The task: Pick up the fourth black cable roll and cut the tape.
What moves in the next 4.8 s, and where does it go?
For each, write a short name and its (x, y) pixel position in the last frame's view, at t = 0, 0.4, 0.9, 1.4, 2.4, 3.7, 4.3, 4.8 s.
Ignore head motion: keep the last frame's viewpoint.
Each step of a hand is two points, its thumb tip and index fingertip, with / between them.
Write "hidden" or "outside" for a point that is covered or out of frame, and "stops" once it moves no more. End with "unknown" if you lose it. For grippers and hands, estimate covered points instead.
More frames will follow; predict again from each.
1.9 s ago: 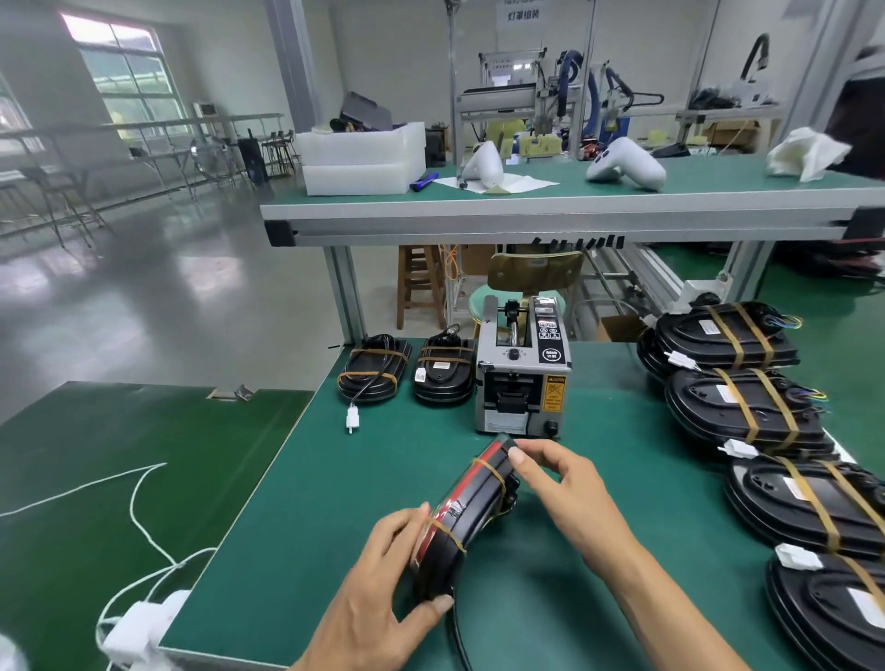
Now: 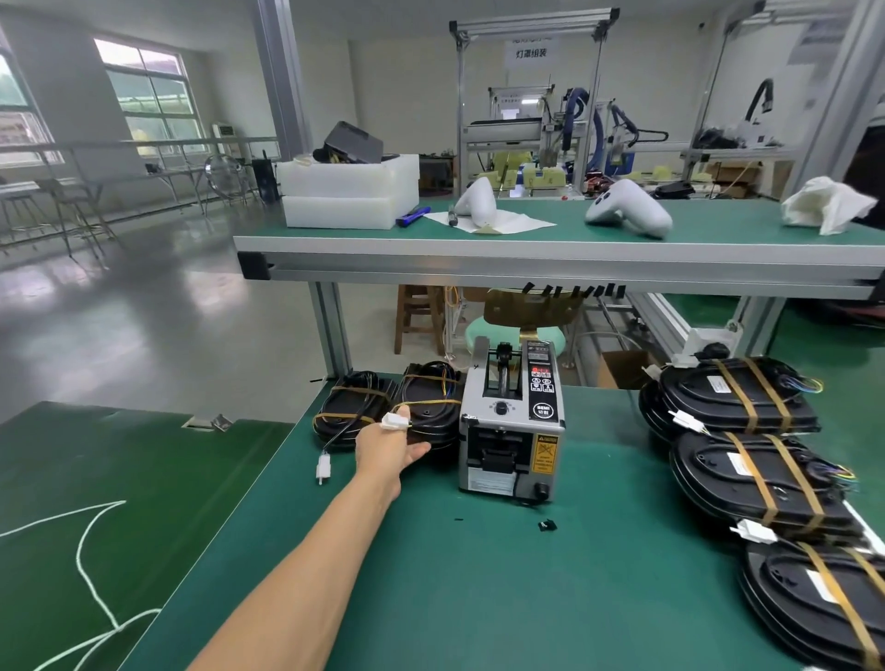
black cable roll with tan bands: outside outside outside outside (483, 589) (468, 617) stops

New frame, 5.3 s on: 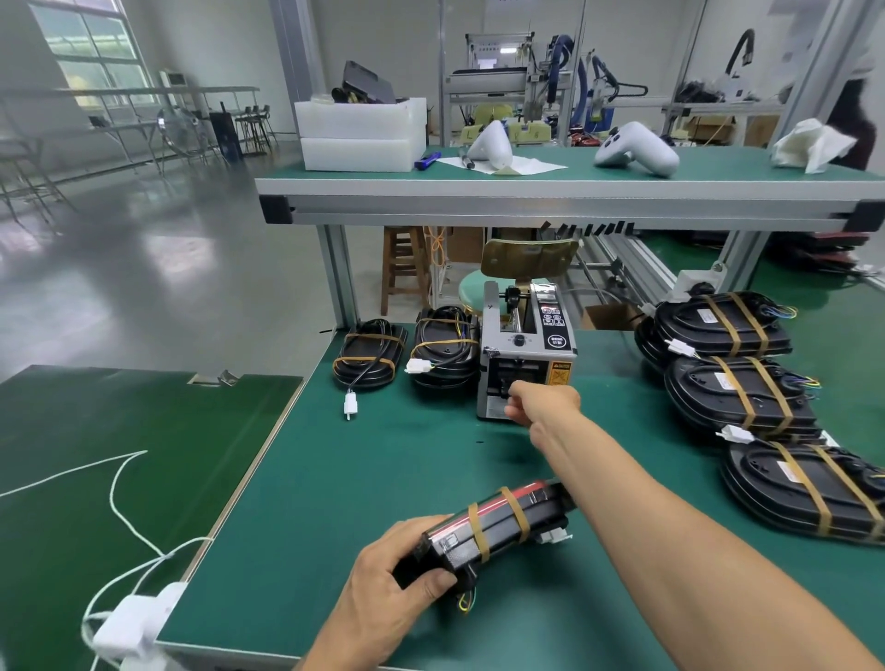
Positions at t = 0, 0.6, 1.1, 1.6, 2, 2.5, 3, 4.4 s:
right hand: (511, 393)/(515, 395) (464, 538)/(464, 559) (459, 542)/(457, 562) (460, 545)/(462, 565) (459, 547)/(463, 567) (457, 550)/(463, 568) (452, 550)/(462, 567) (452, 541)/(475, 513)

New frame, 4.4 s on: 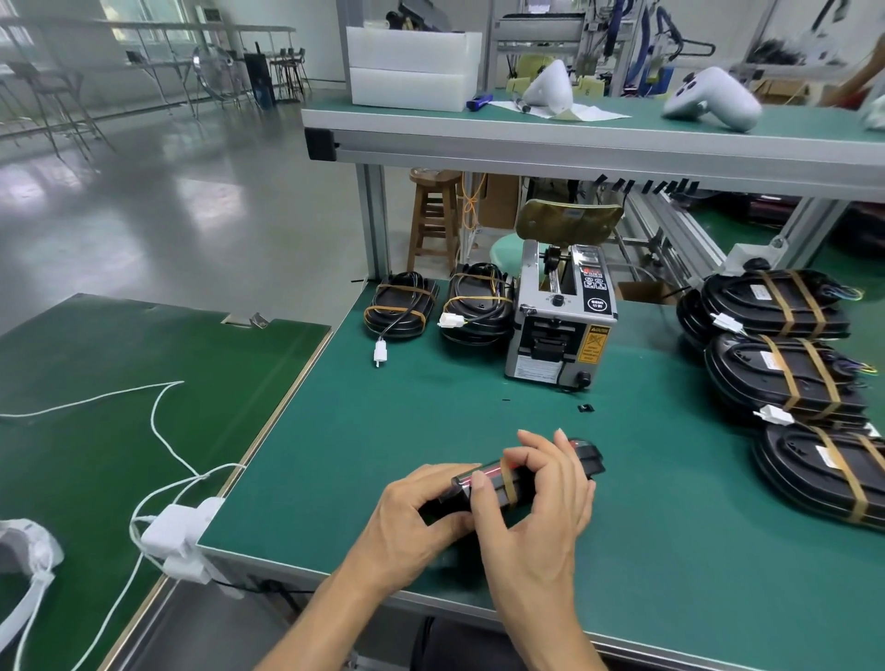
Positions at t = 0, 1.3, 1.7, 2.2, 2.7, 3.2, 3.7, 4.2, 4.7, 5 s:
right hand: (482, 482)/(505, 460) (558, 340)/(564, 345) (553, 339)/(567, 344) (578, 386)/(581, 401) (577, 455)/(576, 463) (572, 454)/(573, 465) (568, 456)/(570, 465) (566, 457)/(568, 467) (566, 457)/(569, 469) (568, 454)/(577, 463)

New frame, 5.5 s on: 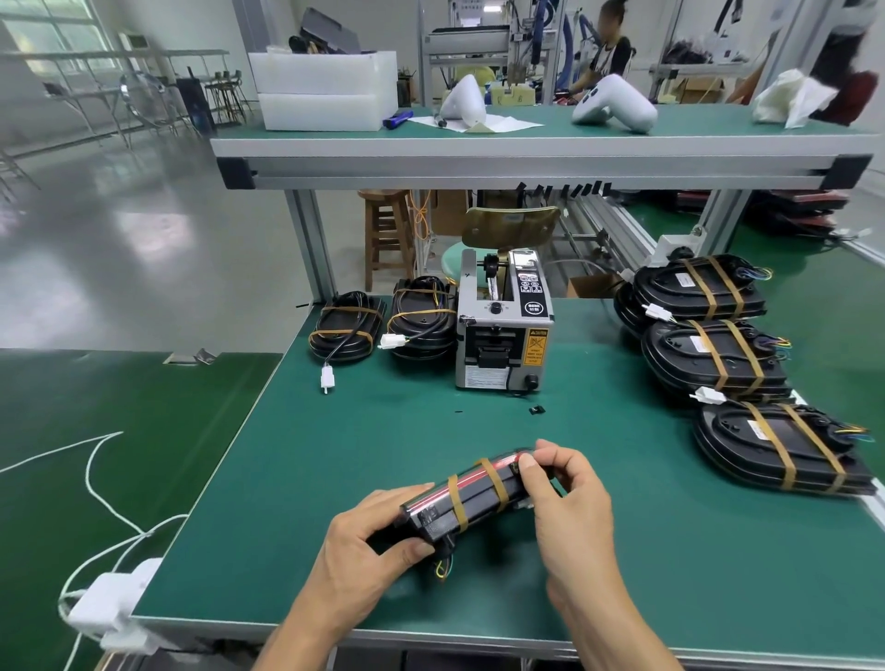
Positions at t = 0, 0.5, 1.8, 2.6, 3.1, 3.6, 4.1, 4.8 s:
black cable roll with tan bands: (463, 499) (464, 498) (411, 477) (425, 491) stops
left hand: (435, 534)/(435, 489) (433, 536)/(434, 491) (423, 548)/(426, 509) (427, 541)/(420, 498) (432, 542)/(424, 477) (437, 539)/(426, 472) (436, 539)/(426, 474) (432, 542)/(423, 515)
right hand: (523, 459)/(527, 463) (502, 464)/(530, 442) (362, 517)/(407, 420) (529, 361)/(521, 356) (506, 355)/(503, 345) (502, 353)/(491, 358) (501, 347)/(498, 346) (459, 431)/(467, 441)

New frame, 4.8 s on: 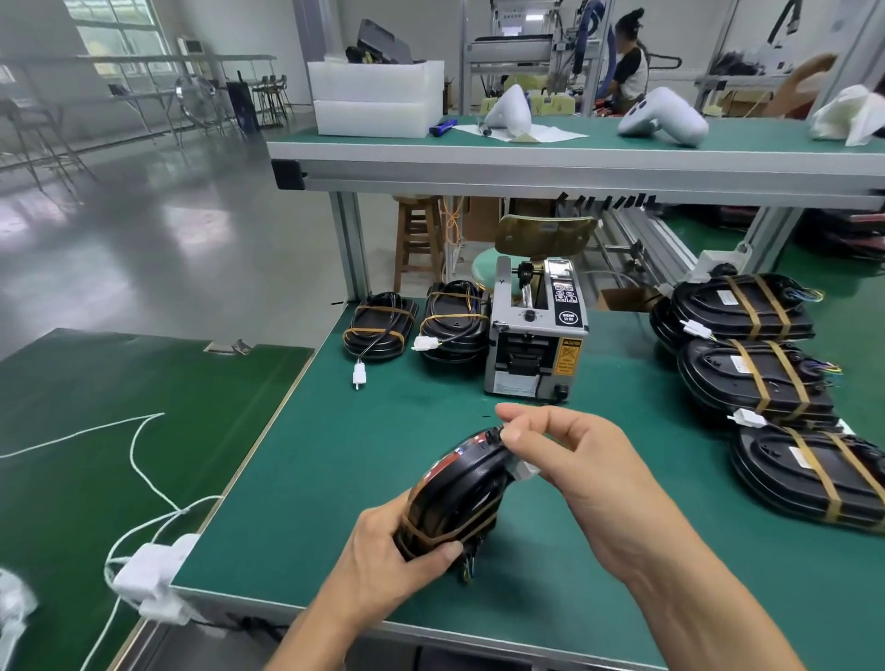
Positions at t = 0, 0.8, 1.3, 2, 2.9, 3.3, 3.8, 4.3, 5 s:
black cable roll with tan bands: (455, 495) (456, 500) (457, 501) (455, 500) (458, 503) (457, 504) (459, 508) (461, 504) (469, 474)
left hand: (456, 542)/(450, 515) (458, 546)/(449, 520) (457, 547)/(446, 524) (457, 548)/(449, 523) (458, 551)/(445, 524) (460, 549)/(447, 515) (460, 553)/(449, 523) (457, 555)/(454, 515) (457, 548)/(436, 452)
right hand: (494, 434)/(502, 445) (500, 452)/(511, 473) (500, 452)/(506, 472) (503, 454)/(506, 473) (498, 463)/(518, 476) (502, 450)/(510, 446) (499, 446)/(505, 436) (477, 489)/(507, 410) (432, 526)/(468, 429)

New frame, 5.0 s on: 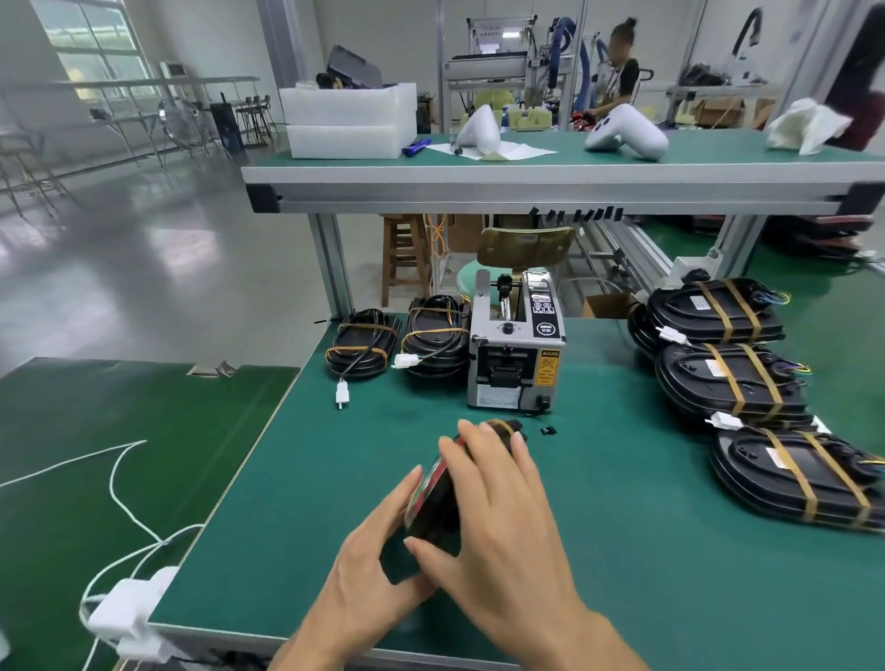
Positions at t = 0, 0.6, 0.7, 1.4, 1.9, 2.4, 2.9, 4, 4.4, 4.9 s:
left hand: (441, 567)/(418, 469) (435, 551)/(423, 486) (429, 551)/(421, 484) (432, 552)/(419, 480) (435, 546)/(419, 479) (434, 548)/(421, 483) (433, 553)/(426, 489) stops
right hand: (412, 547)/(446, 446) (505, 408)/(506, 394) (525, 388)/(521, 378) (518, 373)/(505, 376) (513, 368)/(510, 368) (531, 404)/(526, 408) (457, 461)/(452, 460) (452, 465)/(454, 476) (452, 469)/(452, 475) (450, 474)/(455, 477)

